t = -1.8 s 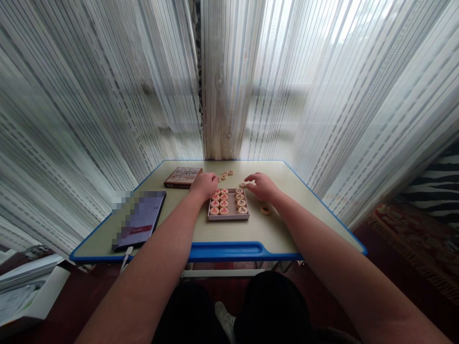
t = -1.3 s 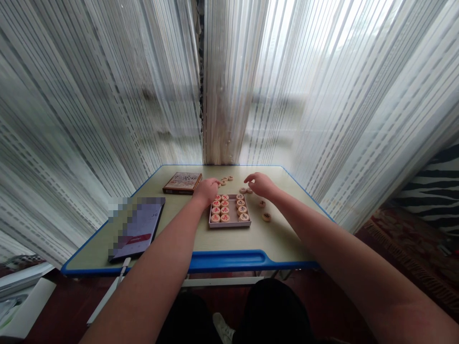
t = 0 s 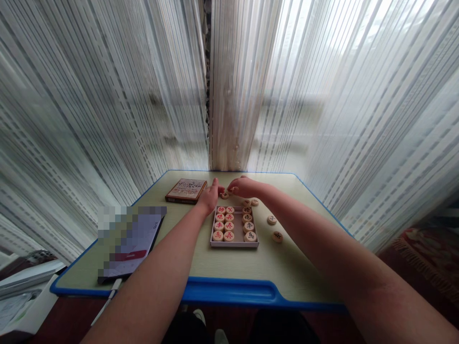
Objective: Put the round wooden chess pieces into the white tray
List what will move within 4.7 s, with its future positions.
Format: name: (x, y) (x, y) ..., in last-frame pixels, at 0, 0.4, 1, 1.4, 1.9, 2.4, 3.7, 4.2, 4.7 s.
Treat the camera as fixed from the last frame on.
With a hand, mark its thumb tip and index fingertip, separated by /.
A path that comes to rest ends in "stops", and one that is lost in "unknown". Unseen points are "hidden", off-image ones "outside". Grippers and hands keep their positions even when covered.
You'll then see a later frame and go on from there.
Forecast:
round wooden chess piece: (230, 189) (232, 191) (238, 199) (236, 198) (237, 188) (245, 189) (241, 190) (241, 193) (237, 208)
left hand: (214, 177)/(225, 189) (219, 179)/(227, 190) (223, 182)/(228, 194) (223, 182)/(227, 195) (226, 186)/(228, 196) (235, 190)/(234, 186) (240, 195)/(239, 188) (242, 198)/(239, 192) (227, 197)/(232, 197)
right hand: (233, 192)/(228, 192) (240, 195)/(230, 189) (241, 200)/(239, 197) (239, 200)/(237, 197) (235, 188)/(234, 186) (242, 190)/(243, 187) (245, 188)/(242, 187) (243, 198)/(240, 192) (238, 209)/(238, 203)

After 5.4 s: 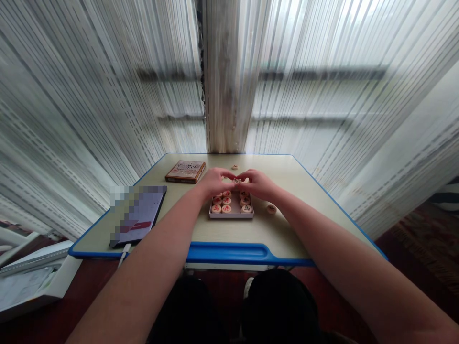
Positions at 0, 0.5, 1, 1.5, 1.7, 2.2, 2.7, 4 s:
left hand: (236, 184)/(236, 178) (237, 186)/(237, 182) (236, 189)/(236, 184) (235, 191)/(235, 186) (236, 189)/(234, 184) (225, 175)/(231, 178) (215, 175)/(221, 174) (229, 167)/(230, 169)
right hand: (236, 184)/(234, 180) (249, 172)/(243, 171) (248, 172)/(242, 173) (248, 172)/(242, 173) (248, 172)/(242, 173) (250, 171)/(244, 172) (253, 183)/(248, 179) (239, 170)/(239, 164)

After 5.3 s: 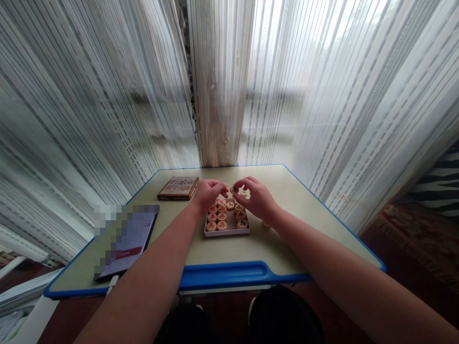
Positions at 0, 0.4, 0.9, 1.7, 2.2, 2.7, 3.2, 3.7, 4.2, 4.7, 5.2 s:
round wooden chess piece: (235, 190) (231, 203) stops
left hand: (227, 184)/(228, 191) (216, 184)/(217, 190) (217, 182)/(219, 189) (219, 183)/(219, 190) (219, 183)/(219, 189) (217, 183)/(218, 188) (215, 185)/(219, 189) (218, 182)/(220, 191) stops
right hand: (234, 193)/(234, 189) (231, 203)/(231, 199) (228, 203)/(228, 199) (228, 203)/(229, 201) (230, 202)/(230, 200) (248, 188)/(246, 189) (244, 194)/(238, 194) (250, 194)/(243, 195) (247, 195)/(242, 194) (246, 197)/(243, 194) (255, 195)/(250, 194)

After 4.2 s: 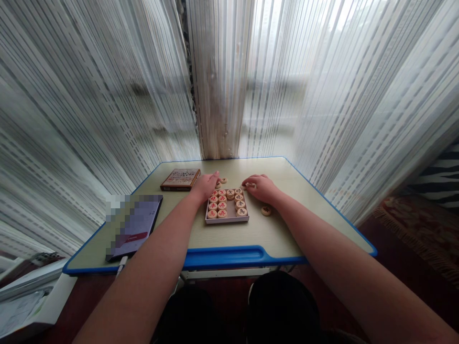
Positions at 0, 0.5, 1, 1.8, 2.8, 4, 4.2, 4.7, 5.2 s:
round wooden chess piece: hidden hidden hidden hidden hidden (258, 198) (251, 186) (230, 199) (231, 201)
right hand: (248, 186)/(242, 185) (246, 187)/(243, 185) (255, 186)/(250, 185) (248, 186)/(250, 183) (246, 187)/(242, 185) (256, 199)/(258, 195) (251, 189)/(252, 185) (229, 202)/(230, 196) (233, 204)/(230, 204)

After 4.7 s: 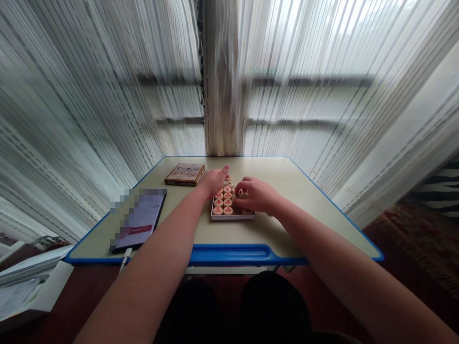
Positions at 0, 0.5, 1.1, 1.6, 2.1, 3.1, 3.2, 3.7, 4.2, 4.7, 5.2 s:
round wooden chess piece: (271, 210) (271, 210) (271, 210) (271, 210) (271, 210) (271, 210) (271, 210) (271, 210) (268, 199) (239, 180) (235, 179)
left hand: (229, 166)/(229, 179) (229, 165)/(228, 179) (230, 165)/(229, 180) (230, 166)/(229, 180) (230, 180)/(229, 180) (227, 178)/(228, 179) (227, 178)/(228, 179) (228, 181)/(228, 182) (227, 180)/(229, 181) (241, 180)/(236, 182) (236, 178)/(235, 182)
right hand: (234, 200)/(236, 194) (238, 202)/(235, 202) (235, 201)/(235, 200) (234, 199)/(236, 200) (235, 198)/(235, 197) (243, 201)/(240, 204) (244, 200)/(241, 203) (261, 187)/(259, 187) (268, 204)/(267, 199) (234, 185)/(239, 181) (236, 185)/(236, 180)

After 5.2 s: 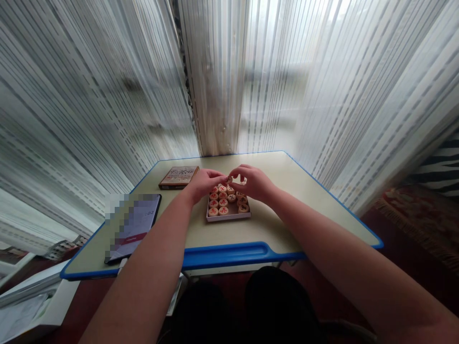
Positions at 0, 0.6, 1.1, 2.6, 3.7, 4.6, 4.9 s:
round wooden chess piece: (229, 179) (232, 196) stops
left hand: (230, 178)/(230, 182) (222, 181)/(226, 181) (221, 181)/(225, 182) (223, 176)/(224, 181) (220, 174)/(220, 185) (228, 173)/(227, 175) (231, 175)/(231, 176)
right hand: (230, 184)/(231, 180) (234, 198)/(233, 191) (232, 198)/(230, 192) (236, 188)/(233, 187) (247, 184)/(238, 182) (236, 182)/(232, 176) (235, 181)/(231, 177)

